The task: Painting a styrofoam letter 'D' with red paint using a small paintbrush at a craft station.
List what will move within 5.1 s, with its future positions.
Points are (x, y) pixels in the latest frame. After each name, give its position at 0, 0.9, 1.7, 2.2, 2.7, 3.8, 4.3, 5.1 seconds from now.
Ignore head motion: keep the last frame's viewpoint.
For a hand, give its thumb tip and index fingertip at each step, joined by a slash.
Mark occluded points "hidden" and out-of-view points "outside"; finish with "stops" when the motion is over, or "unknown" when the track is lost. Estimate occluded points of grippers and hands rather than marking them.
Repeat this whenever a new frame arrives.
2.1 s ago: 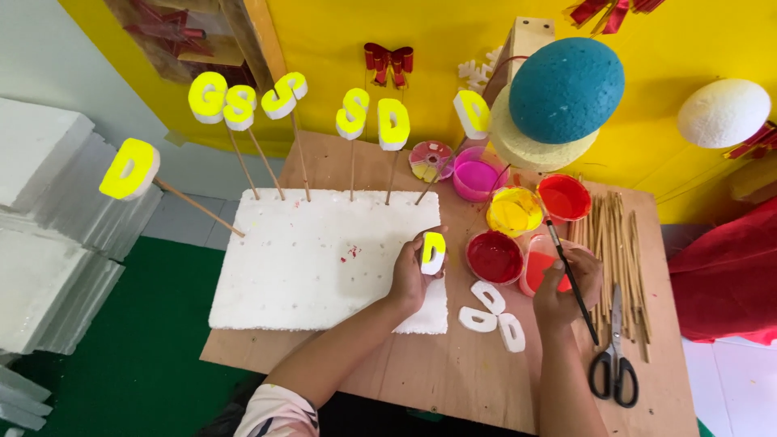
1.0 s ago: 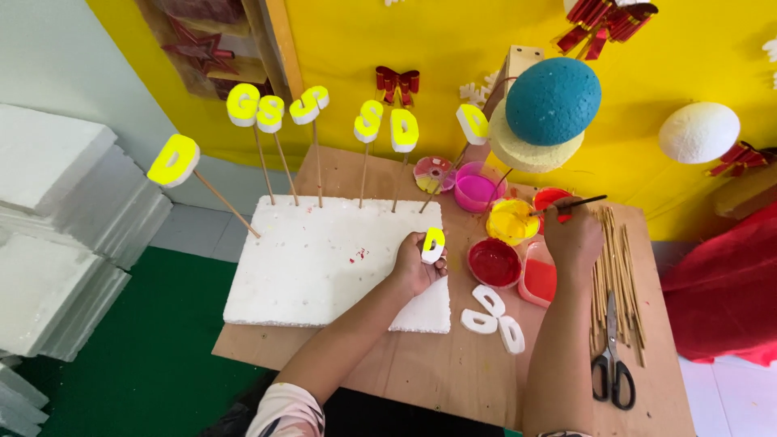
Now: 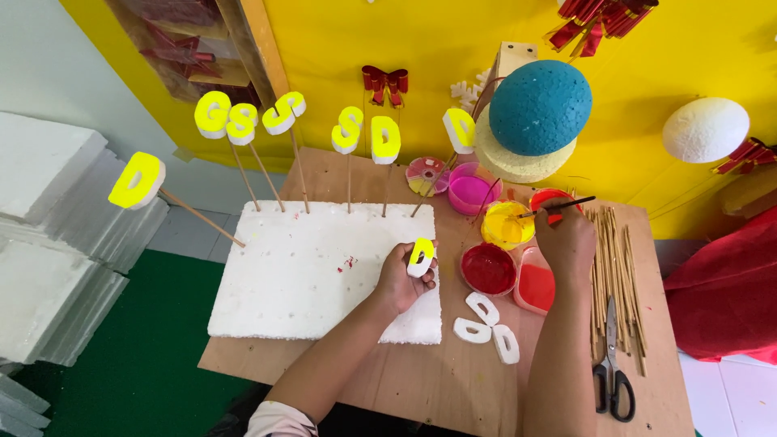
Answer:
yellow-painted styrofoam letter D: (420, 257) (422, 257) (422, 257) (421, 257) (422, 258) (434, 260) (430, 262) (446, 274)
small black-handled paintbrush: (554, 208) (565, 207) (556, 213) (548, 214) (559, 211) (554, 266) (548, 300) (538, 300)
left hand: (412, 244)/(436, 244) (413, 244)/(436, 243) (412, 244)/(435, 243) (413, 244)/(436, 244) (412, 244)/(436, 244) (425, 246)/(438, 245) (419, 256)/(440, 242) (436, 265)/(459, 256)
right hand: (542, 217)/(543, 212) (548, 213)/(549, 209) (547, 220)/(543, 213) (537, 223)/(534, 214) (544, 220)/(543, 214) (565, 264)/(554, 264) (554, 305)/(547, 297) (544, 301)/(538, 298)

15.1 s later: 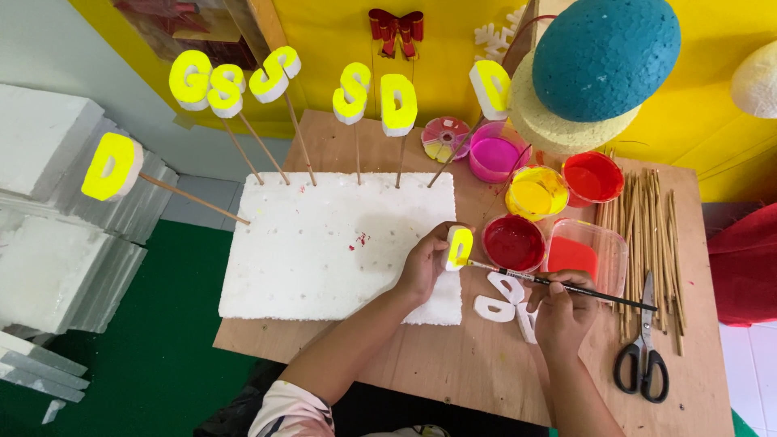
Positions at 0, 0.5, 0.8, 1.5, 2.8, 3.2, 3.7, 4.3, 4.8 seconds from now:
yellow-painted styrofoam letter D: (459, 248) (458, 247) (457, 246) (456, 246) (456, 233) (461, 227) stops
left hand: (445, 244)/(469, 230) (444, 244)/(468, 228) (443, 244)/(466, 228) (443, 242)/(466, 228) (445, 234)/(459, 211) (451, 227)/(460, 210) stops

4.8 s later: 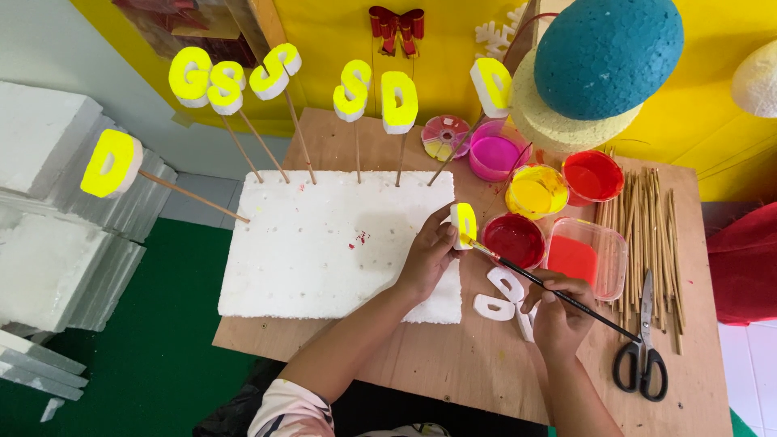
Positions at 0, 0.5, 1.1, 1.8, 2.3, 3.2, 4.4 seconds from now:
right hand: (548, 290)/(548, 288) (553, 293)/(553, 293) (556, 295)/(559, 294) (558, 293)/(560, 294) (559, 296)/(562, 294) (555, 292)/(553, 291) (566, 280)/(566, 280)

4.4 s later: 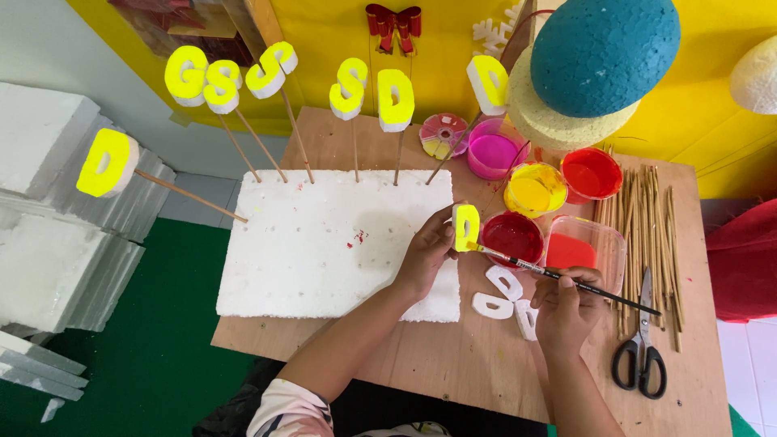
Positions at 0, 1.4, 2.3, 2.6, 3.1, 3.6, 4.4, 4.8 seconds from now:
yellow-painted styrofoam letter D: (466, 227) (467, 229) (468, 230) (469, 230) (471, 235) (469, 240) stops
small black-handled paintbrush: (563, 279) (580, 285) (566, 284) (571, 285) (570, 285) (577, 286) (585, 288) (584, 288)
left hand: (454, 226)/(463, 205) (458, 229)/(465, 207) (457, 230)/(465, 207) (459, 230)/(468, 210) (462, 231)/(472, 213) (460, 235)/(473, 222) stops
right hand: (565, 278)/(564, 278) (581, 283)/(582, 284) (564, 283)/(562, 284) (568, 281)/(571, 282) (567, 282)/(568, 281) (573, 282)/(575, 283) (585, 286)/(585, 286) (582, 288)/(583, 286)

